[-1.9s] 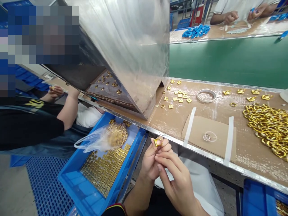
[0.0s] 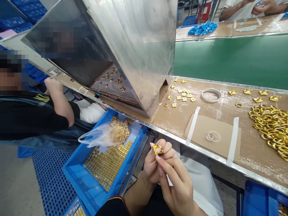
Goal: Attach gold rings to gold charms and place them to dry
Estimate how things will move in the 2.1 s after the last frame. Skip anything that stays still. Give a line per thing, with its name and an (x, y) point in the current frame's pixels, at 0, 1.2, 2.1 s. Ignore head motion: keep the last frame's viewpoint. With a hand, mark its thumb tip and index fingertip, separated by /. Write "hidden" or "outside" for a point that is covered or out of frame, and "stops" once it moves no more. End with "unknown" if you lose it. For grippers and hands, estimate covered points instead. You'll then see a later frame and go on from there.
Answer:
left hand: (155, 142)/(156, 154) (154, 142)/(157, 154) (149, 142)/(155, 152)

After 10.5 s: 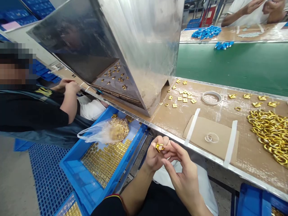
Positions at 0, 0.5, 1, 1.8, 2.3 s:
gold square charm with ring: (160, 147) (163, 158) (217, 190) outside outside
left hand: (154, 143)/(158, 151) (157, 157)/(160, 158) (166, 163)/(172, 159) (225, 194)/(216, 189) (212, 182)/(205, 180)
right hand: (164, 158)/(169, 142) (162, 163)/(167, 148) (217, 193)/(227, 177) outside outside

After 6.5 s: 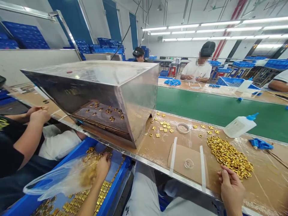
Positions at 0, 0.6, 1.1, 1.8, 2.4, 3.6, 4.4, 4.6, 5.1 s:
gold square charm: (109, 156) (174, 165) (176, 165) (178, 169) (183, 171) stops
thin glue applicator stick: hidden hidden (206, 172) (191, 162) (194, 162) (190, 169) stops
left hand: (113, 151)/(113, 153) (177, 169)/(175, 164) (179, 169)/(177, 163) (180, 174)/(180, 168) (185, 174)/(186, 170) stops
right hand: (220, 167)/(220, 167) (221, 167)/(218, 167) (206, 168)/(205, 165) (193, 161)/(189, 161) (197, 161)/(192, 162) (194, 169)/(190, 171) stops

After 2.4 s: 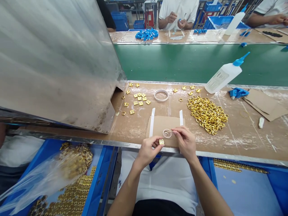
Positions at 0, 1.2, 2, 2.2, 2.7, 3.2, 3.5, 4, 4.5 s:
thin glue applicator stick: (171, 131) (167, 140) stops
right hand: (174, 129)/(170, 132) (171, 139)/(167, 141) stops

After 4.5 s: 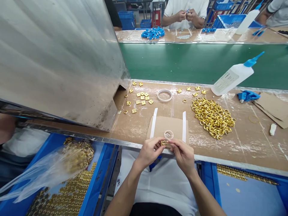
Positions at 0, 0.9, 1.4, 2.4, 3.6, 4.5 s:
thin glue applicator stick: (167, 142) (171, 135) (170, 134) (173, 134) (168, 142) (168, 143)
right hand: (172, 143)/(166, 143) (175, 135)/(169, 136) (174, 134)/(168, 136) (178, 134)/(172, 134) (174, 143)/(167, 143) (173, 143)/(166, 143)

